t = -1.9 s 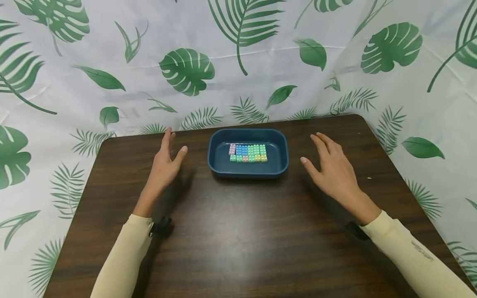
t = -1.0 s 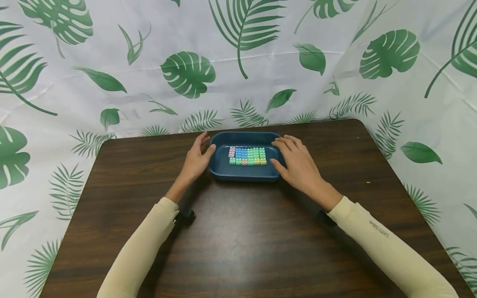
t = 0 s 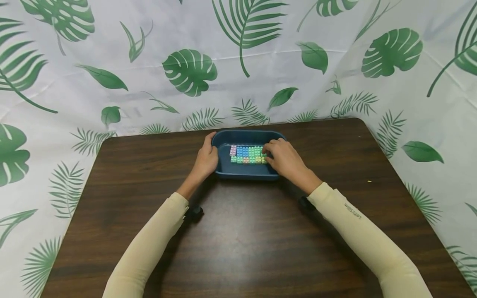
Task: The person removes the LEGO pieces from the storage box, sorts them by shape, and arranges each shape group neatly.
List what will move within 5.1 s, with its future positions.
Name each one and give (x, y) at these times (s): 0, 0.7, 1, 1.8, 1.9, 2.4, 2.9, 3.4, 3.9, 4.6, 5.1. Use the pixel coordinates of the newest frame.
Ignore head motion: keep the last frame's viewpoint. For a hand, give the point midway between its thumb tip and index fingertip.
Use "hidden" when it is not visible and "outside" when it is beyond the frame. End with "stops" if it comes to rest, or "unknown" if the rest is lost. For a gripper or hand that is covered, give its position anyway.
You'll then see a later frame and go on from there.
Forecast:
yellow square LEGO brick: (264, 160) (263, 160) (264, 160) (249, 161) (244, 164) (229, 190) (227, 199) stops
right hand: (265, 158) (264, 160) (264, 161) (250, 163) (245, 166) (230, 190) (229, 201) (227, 195) (246, 165) (258, 157) (258, 160)

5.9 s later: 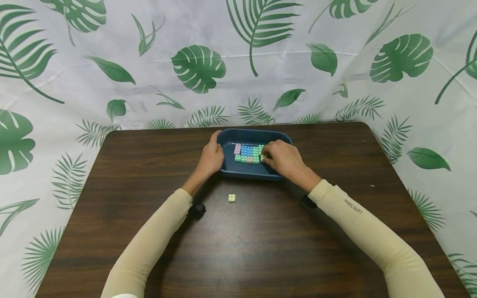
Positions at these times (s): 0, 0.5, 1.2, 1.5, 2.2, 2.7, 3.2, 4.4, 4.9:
yellow square LEGO brick: (263, 158) (260, 158) (244, 181) (243, 190) (243, 197) stops
right hand: (264, 159) (260, 161) (246, 182) (244, 191) (245, 198) (245, 199) (245, 197) (255, 160) (257, 159)

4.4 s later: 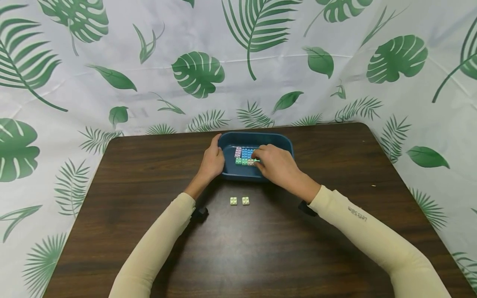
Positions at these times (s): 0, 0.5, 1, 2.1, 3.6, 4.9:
green square LEGO brick: (256, 162) (256, 162) (255, 162) (257, 164) (256, 200) (257, 200)
right hand: (255, 162) (257, 161) (256, 163) (257, 166) (258, 201) (254, 159)

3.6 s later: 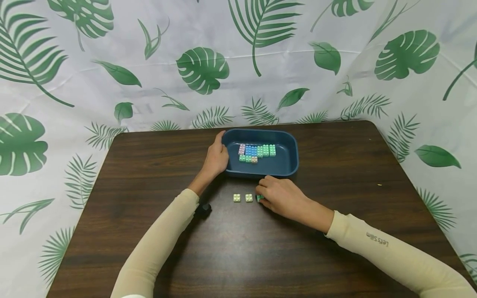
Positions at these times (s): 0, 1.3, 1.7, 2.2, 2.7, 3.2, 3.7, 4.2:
pale pink square LEGO brick: (254, 160) (254, 160) (254, 160) (253, 159) (256, 156) (266, 162) (272, 184) (271, 194)
right hand: (262, 199) (258, 156) (253, 159) (254, 160) (257, 158) (268, 164) (275, 185) (273, 194)

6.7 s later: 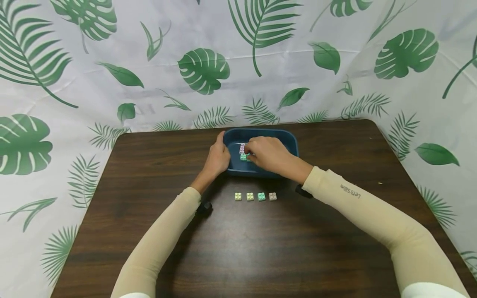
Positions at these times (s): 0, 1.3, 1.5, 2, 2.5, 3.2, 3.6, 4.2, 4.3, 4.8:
green square LEGO brick: (249, 157) (248, 159) (248, 158) (257, 158) (275, 183) (283, 195) stops
right hand: (249, 158) (249, 159) (249, 158) (259, 159) (278, 185) (286, 196) (287, 196) (283, 190) (281, 187) (268, 166)

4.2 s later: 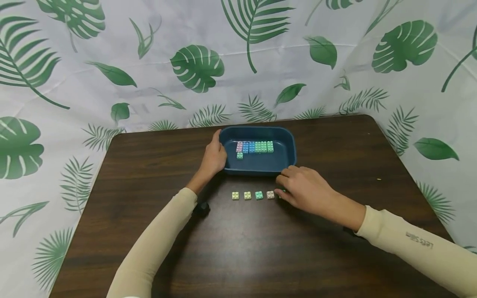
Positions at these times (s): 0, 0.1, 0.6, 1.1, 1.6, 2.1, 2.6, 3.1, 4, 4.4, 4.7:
green square LEGO brick: (239, 156) (239, 156) (239, 156) (239, 156) (239, 156) (239, 156) (238, 156) (244, 154) (288, 178) (291, 192) (291, 193)
right hand: (280, 189) (278, 186) (264, 165) (256, 153) (244, 153) (242, 156) (242, 157) (248, 153) (293, 179) (296, 193) (296, 195)

